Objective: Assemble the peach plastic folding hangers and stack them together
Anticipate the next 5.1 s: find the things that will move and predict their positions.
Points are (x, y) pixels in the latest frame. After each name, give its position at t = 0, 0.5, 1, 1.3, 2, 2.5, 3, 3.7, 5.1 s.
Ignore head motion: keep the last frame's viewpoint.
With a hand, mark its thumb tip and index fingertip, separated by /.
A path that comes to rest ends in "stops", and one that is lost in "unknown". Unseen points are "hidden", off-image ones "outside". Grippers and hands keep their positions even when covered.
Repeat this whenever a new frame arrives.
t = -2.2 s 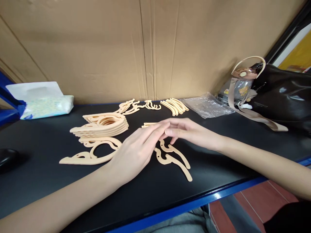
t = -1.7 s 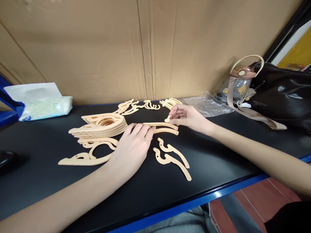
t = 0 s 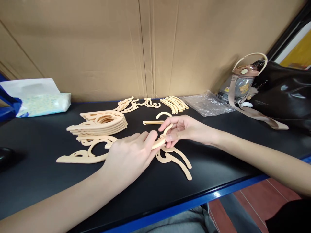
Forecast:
peach plastic hanger arm: (155, 145) (160, 138) (161, 140) (161, 140) (160, 139) (160, 138) (161, 139) (161, 140) (155, 155)
left hand: (160, 140)/(150, 143) (160, 141)/(152, 145) (160, 143)/(154, 147) (160, 142)/(155, 145) (159, 142)/(154, 143) (159, 142)/(154, 142) (159, 143)/(155, 144) (159, 144)/(155, 145) (162, 144)/(166, 136)
right hand: (165, 140)/(160, 132) (165, 139)/(161, 131) (167, 142)/(165, 138) (167, 139)/(166, 136) (166, 137)/(162, 139) (167, 137)/(160, 135) (169, 136)/(165, 137) (167, 139)/(164, 139) (170, 124)/(170, 121)

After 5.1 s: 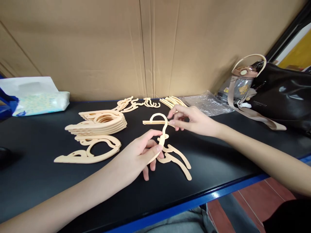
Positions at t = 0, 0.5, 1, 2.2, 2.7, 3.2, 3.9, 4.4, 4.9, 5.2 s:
peach plastic hanger hook: (163, 120) (150, 113) (149, 115) (156, 123) (156, 125) (152, 121) (168, 114) (173, 113) stops
peach plastic hanger arm: (155, 155) (138, 158) (138, 160) (136, 164) (137, 172) (138, 168) (154, 129) (168, 132) (165, 134) (165, 134)
peach plastic hanger arm: (158, 122) (166, 125) (194, 121) (170, 136) (170, 140) (170, 137) (173, 121) (182, 119) (202, 119) (202, 119)
notched peach hanger end piece: (174, 160) (174, 160) (174, 160) (174, 160) (174, 160) (174, 160) (174, 160) (174, 160) (175, 161) (181, 165)
left hand: (162, 144)/(165, 136) (157, 134)/(156, 123) (159, 133)/(159, 128) (159, 134)/(165, 135) (163, 136)/(167, 139) (164, 138)/(167, 138) (151, 136)/(155, 127) (157, 147)/(169, 133) (167, 161)/(165, 160) (166, 164)/(169, 164)
right hand: (170, 124)/(169, 121) (178, 119)/(179, 120) (177, 109)/(173, 107) (166, 145)/(166, 146) (166, 149)/(170, 150) (164, 143)/(168, 145) (172, 123)/(180, 125) (180, 121)/(188, 121) (175, 132)/(185, 135) (175, 134)/(176, 142)

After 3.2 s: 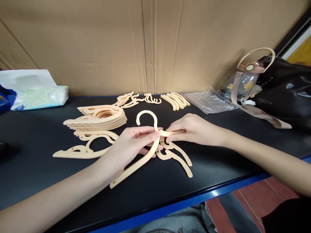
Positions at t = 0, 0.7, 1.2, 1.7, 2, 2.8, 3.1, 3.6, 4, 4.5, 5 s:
peach plastic hanger hook: (153, 116) (169, 110) (175, 109) (175, 108) (175, 108) (175, 108) (175, 108) (175, 108) (175, 108) (175, 108) (171, 108)
peach plastic hanger arm: (137, 165) (155, 125) (169, 129) (165, 131) (165, 131) (165, 131) (165, 131) (165, 131) (167, 130) (167, 130) (162, 132)
peach plastic hanger arm: (171, 133) (175, 117) (183, 116) (205, 115) (205, 115) (205, 115) (205, 115) (205, 115) (204, 116) (205, 115) (201, 116)
notched peach hanger end piece: (174, 157) (174, 157) (174, 157) (176, 158) (181, 162) (155, 123) (152, 121) (162, 144) (154, 134) (149, 137) (148, 136)
left hand: (165, 135)/(167, 135) (151, 132)/(155, 123) (157, 144)/(169, 130) (167, 158)/(165, 157) (166, 161)/(169, 161) (159, 130)/(148, 114) (152, 125)/(132, 100) (170, 148)/(158, 145) (156, 136)/(146, 144) (152, 139)/(143, 146) (152, 139)/(142, 147)
right hand: (165, 140)/(168, 142) (173, 120)/(181, 121) (182, 118)/(189, 118) (177, 128)/(187, 132) (176, 131)/(177, 138) (161, 139)/(164, 143) (166, 132)/(169, 136) (166, 132)/(167, 137) (173, 125)/(167, 125) (173, 126)/(168, 126) (165, 134)/(164, 132)

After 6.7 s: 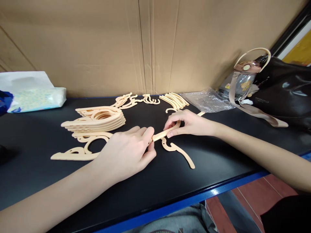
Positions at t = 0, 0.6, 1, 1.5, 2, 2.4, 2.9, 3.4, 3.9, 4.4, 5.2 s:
peach plastic hanger hook: (173, 110) (171, 112) (172, 115) (170, 116) (168, 116) (167, 117) (158, 117) (157, 124) (154, 125) (141, 133) (154, 129)
peach plastic hanger arm: (165, 133) (165, 135) (160, 133) (163, 126) (165, 132) (165, 132) (149, 118) (149, 117) (147, 117) (142, 122) (141, 121)
peach plastic hanger arm: (200, 115) (186, 122) (183, 123) (202, 119) (200, 121) (180, 130) (168, 130) (162, 138) (164, 138) (170, 140) (174, 145)
notched peach hanger end piece: (151, 139) (159, 129) (153, 130) (148, 121) (144, 124) (144, 124) (153, 111) (154, 115) (152, 116) (150, 120) (149, 115)
notched peach hanger end piece: (178, 149) (178, 149) (178, 149) (178, 149) (178, 149) (178, 149) (178, 149) (177, 151) (189, 138) (194, 138) (188, 140)
left hand: (149, 141)/(146, 145) (144, 138)/(161, 132) (154, 138)/(159, 128) (154, 137)/(159, 126) (162, 147)/(161, 130) (162, 146)/(160, 132) (161, 145)/(156, 129) (159, 146)/(153, 133) (157, 142)/(144, 132) (172, 148)/(172, 138) (180, 146)/(185, 142)
right hand: (168, 138)/(167, 134) (177, 137)/(173, 128) (171, 137)/(164, 124) (164, 133)/(171, 129) (162, 132)/(163, 128) (169, 123)/(177, 126) (164, 140)/(157, 133) (171, 159)/(178, 150) (193, 134)/(195, 137) (191, 147)/(190, 143) (191, 148)/(187, 146)

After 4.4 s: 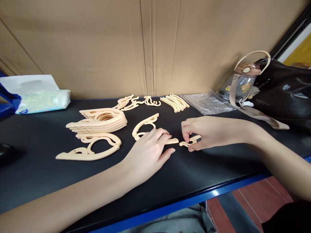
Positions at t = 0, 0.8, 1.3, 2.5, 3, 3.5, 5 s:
peach plastic hanger hook: (142, 134) (154, 131) (156, 129) (161, 131) (166, 132) (164, 130) (173, 140)
peach plastic hanger arm: (143, 123) (142, 123) (136, 120) (138, 121) (139, 115) (151, 115) (178, 132)
peach plastic hanger arm: (171, 141) (174, 147) (174, 148) (173, 149) (174, 150) (174, 156) (179, 148)
notched peach hanger end piece: (151, 122) (150, 117) (140, 114) (141, 114) (143, 115) (154, 116) (166, 136)
notched peach hanger end piece: (193, 139) (187, 142) (192, 145) (198, 148) (189, 141) (188, 146) (166, 144)
left hand: (172, 149)/(172, 140) (180, 148)/(185, 143) (181, 152)/(189, 144) (184, 153)/(185, 153) (164, 137)/(161, 117) (159, 134)/(159, 120) (174, 152)/(168, 126)
right hand: (191, 149)/(190, 144) (190, 150)/(187, 147) (194, 152)/(190, 151) (193, 163)/(194, 156) (194, 150)/(191, 152) (182, 149)/(187, 142) (177, 133)/(174, 130)

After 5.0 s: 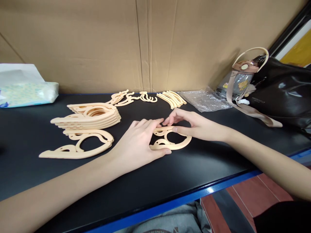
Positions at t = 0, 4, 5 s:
left hand: (169, 150)/(163, 123) (92, 162)/(95, 146) (95, 159)/(96, 154)
right hand: (173, 130)/(169, 128) (165, 143)/(161, 142) (165, 145)/(160, 143)

